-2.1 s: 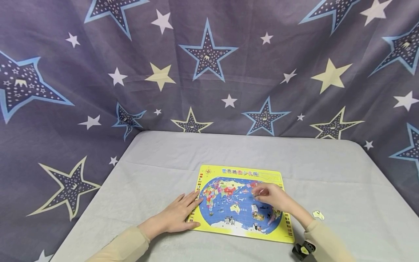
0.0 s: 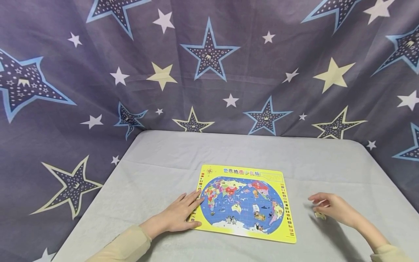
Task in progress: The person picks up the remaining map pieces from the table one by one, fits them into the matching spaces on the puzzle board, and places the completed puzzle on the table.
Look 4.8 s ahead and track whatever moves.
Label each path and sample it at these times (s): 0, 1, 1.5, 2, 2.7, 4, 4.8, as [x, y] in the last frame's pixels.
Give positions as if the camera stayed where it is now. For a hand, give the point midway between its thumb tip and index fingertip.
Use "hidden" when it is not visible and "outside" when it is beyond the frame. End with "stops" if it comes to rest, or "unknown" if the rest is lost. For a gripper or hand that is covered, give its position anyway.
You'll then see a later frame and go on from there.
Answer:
small pale yellow Australia map piece: [320, 215] [319, 214] [319, 214] [319, 214] [320, 214] [314, 212] [293, 206]
right hand: [305, 204] [313, 214] [313, 215] [313, 215] [313, 215] [305, 209] [287, 203]

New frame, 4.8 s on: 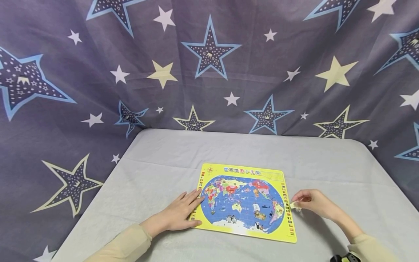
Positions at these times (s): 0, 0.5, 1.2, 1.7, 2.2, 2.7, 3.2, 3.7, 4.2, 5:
small pale yellow Australia map piece: [294, 206] [280, 201] [262, 197] [254, 197] [249, 198] [243, 201] [240, 203] [238, 205] stops
right hand: [287, 203] [274, 198] [256, 194] [249, 193] [244, 195] [238, 198] [235, 200] [234, 201] [233, 202] [231, 204]

